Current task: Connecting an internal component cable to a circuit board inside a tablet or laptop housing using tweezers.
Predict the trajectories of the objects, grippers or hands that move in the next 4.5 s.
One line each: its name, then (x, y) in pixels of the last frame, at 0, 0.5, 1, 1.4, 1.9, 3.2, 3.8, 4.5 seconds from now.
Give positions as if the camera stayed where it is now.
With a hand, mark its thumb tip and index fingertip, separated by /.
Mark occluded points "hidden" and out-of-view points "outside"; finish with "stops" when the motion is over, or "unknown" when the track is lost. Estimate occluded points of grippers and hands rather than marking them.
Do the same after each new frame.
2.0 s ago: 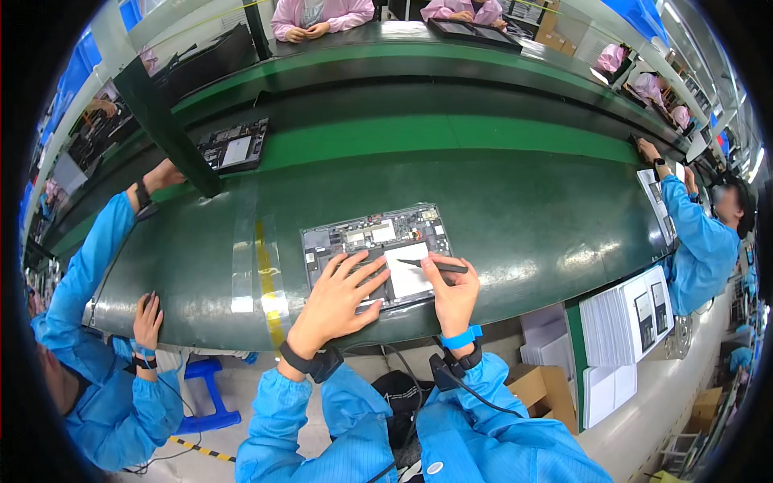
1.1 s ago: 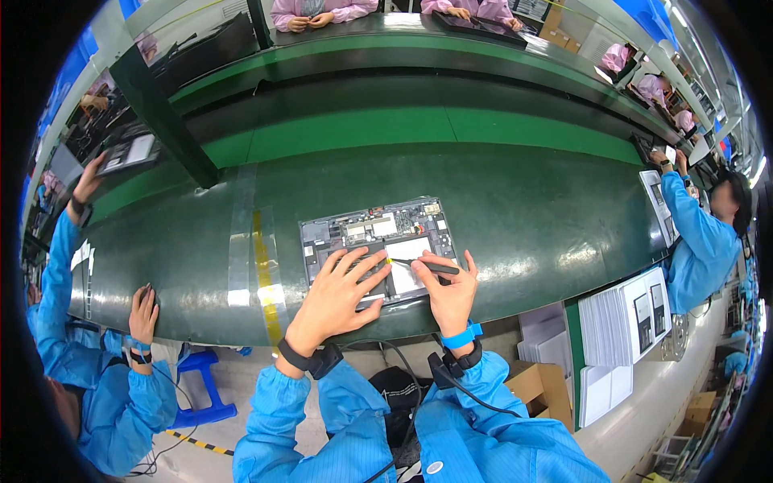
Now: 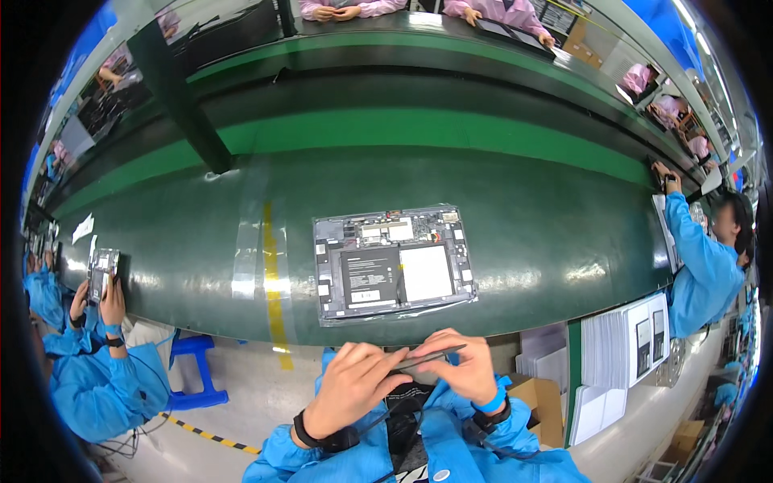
black tweezers: (429, 356) (350, 275) (296, 214) (299, 210) (296, 214) (462, 206) (455, 210) (454, 211)
small piece of yellow tape: hidden hidden (272, 242) (272, 242) (272, 242) (438, 227) (432, 237) (431, 238)
left hand: (403, 381)/(404, 356) (297, 331)/(285, 315) (289, 276)/(275, 240) (288, 277)/(274, 240) (287, 276)/(273, 240) (434, 283)/(436, 247) (434, 282)/(436, 250) unknown
right hand: (419, 366)/(417, 351) (334, 290)/(334, 282) (291, 217)/(295, 211) (295, 211)/(299, 206) (290, 214)/(294, 211) (464, 202)/(459, 201) (453, 206)/(452, 206) (453, 206)/(451, 206)

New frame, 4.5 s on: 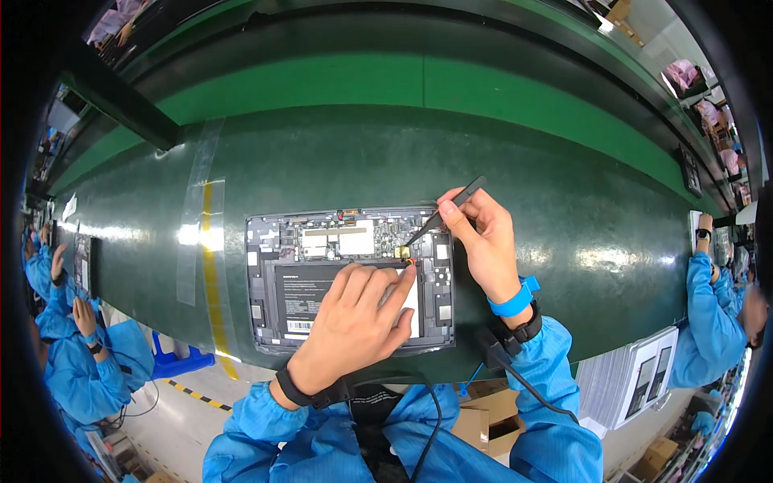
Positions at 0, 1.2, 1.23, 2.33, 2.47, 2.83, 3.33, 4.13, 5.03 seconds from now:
black tweezers: (446, 210) (446, 211) (446, 211) (452, 225) stops
right hand: (443, 205)/(443, 201) (441, 207)/(442, 201) (441, 207)/(442, 201) (445, 233)/(448, 217) (445, 234)/(447, 219) stops

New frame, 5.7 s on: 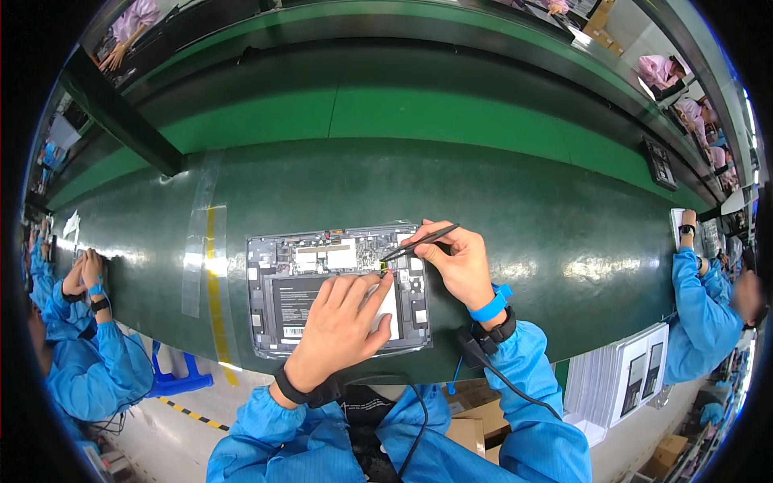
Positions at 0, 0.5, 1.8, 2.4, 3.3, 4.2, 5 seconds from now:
black tweezers: (420, 243) (417, 244) (440, 231) (439, 219) (483, 138) (462, 178) (472, 208)
open tablet housing with battery: (338, 291) (338, 291) (326, 297) (324, 228) (288, 86) stops
left hand: (381, 317)/(391, 275) (383, 316)/(388, 275) (246, 319)/(255, 290) (245, 242)/(255, 213) (450, 279)/(463, 250) (380, 394)/(378, 385) (335, 331)/(332, 333)
right hand: (415, 247)/(412, 237) (414, 248)/(409, 244) (397, 252)/(441, 238) (416, 214)/(426, 212) (495, 116)/(484, 127) (475, 155)/(463, 168) (484, 187)/(472, 202)

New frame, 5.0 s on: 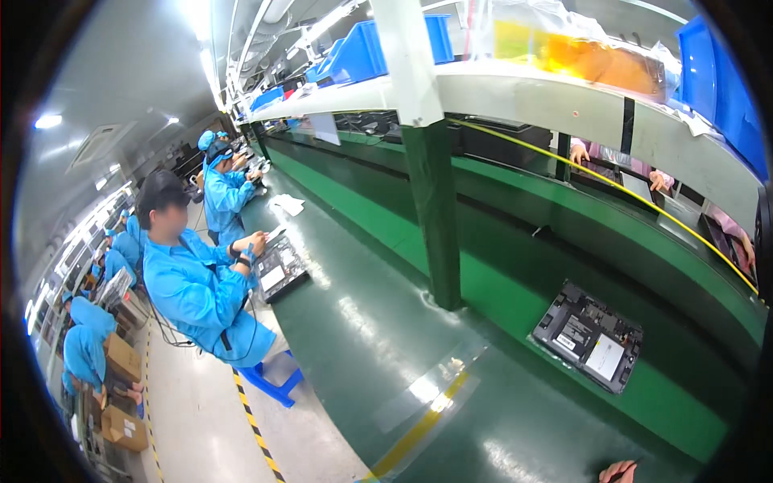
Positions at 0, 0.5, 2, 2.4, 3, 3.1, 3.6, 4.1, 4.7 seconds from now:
black tweezers: (621, 472) (620, 469) (633, 454) (635, 461) (602, 443) (606, 443) hidden hidden hidden
left hand: outside/(446, 482) outside (624, 457)/(627, 449) (616, 458)/(615, 459) (583, 443)/(587, 436) (585, 439)/(588, 435) (599, 418)/(598, 425) (588, 414)/(587, 419) (591, 409)/(594, 414)
right hand: (637, 462)/(624, 468) (639, 457)/(627, 463) (643, 455)/(642, 441) (627, 458)/(625, 456) (606, 442)/(602, 434) (611, 442)/(606, 437) unknown

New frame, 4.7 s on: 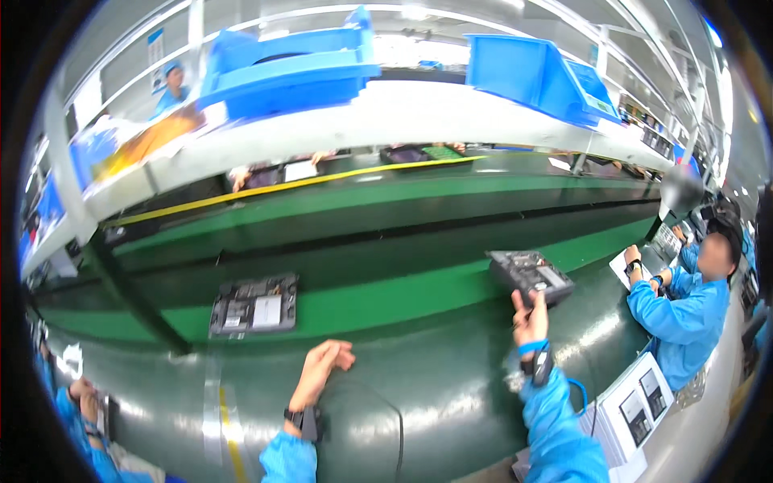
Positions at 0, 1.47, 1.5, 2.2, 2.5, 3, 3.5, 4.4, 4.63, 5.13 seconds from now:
black tweezers: hidden (450, 435) (440, 430) (383, 443) (382, 445) (382, 445) (384, 435) (384, 426) stops
open tablet housing with battery: (530, 277) (334, 443) (336, 440) (346, 440) stops
left hand: (337, 345)/(350, 347) (331, 471)/(337, 446) (334, 468)/(341, 441) (348, 477)/(352, 445) (348, 482)/(350, 452) (346, 481)/(350, 451) stops
right hand: (537, 291)/(528, 292) (449, 422)/(436, 440) (437, 419)/(432, 432) (374, 444)/(362, 429) (376, 446)/(367, 432) (375, 446)/(366, 432) (373, 441)/(370, 429) (381, 428)/(381, 422) stops

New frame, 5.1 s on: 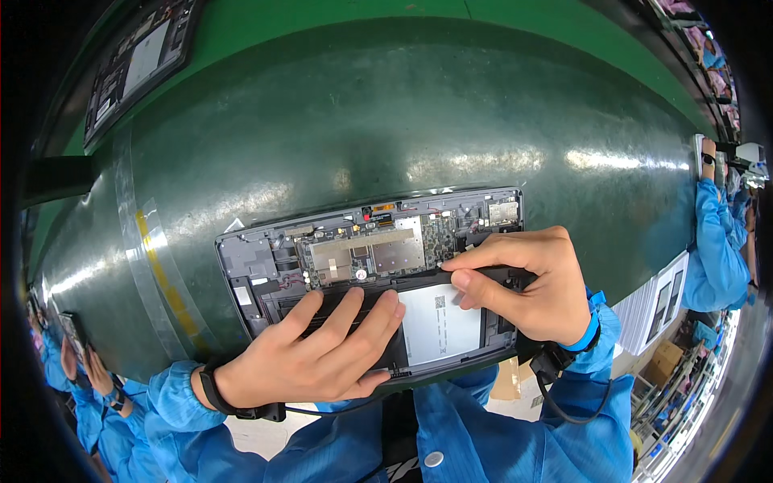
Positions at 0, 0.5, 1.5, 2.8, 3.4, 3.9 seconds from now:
black tweezers: (465, 277) (465, 274) (461, 273) (505, 201) stops
left hand: (382, 371)/(386, 314) (380, 371)/(384, 314) (381, 368)/(384, 311) (374, 258)/(398, 194) (368, 257)/(389, 199) (375, 316)/(385, 286)
right hand: (463, 281)/(457, 265) (462, 270)/(452, 264) (462, 268)/(452, 262) (509, 209)/(500, 182) (501, 208)/(494, 183) (505, 209)/(494, 185)

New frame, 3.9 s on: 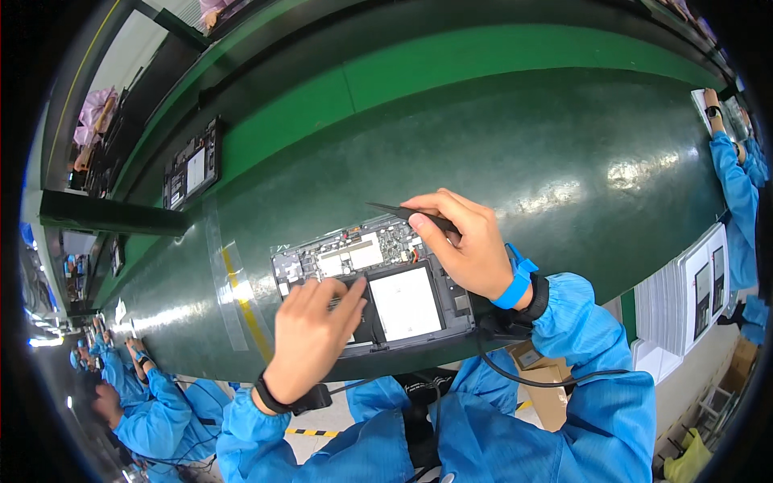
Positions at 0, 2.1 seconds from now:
black tweezers: (417, 216) (399, 316)
right hand: (416, 220)/(412, 207) (405, 294)/(386, 278)

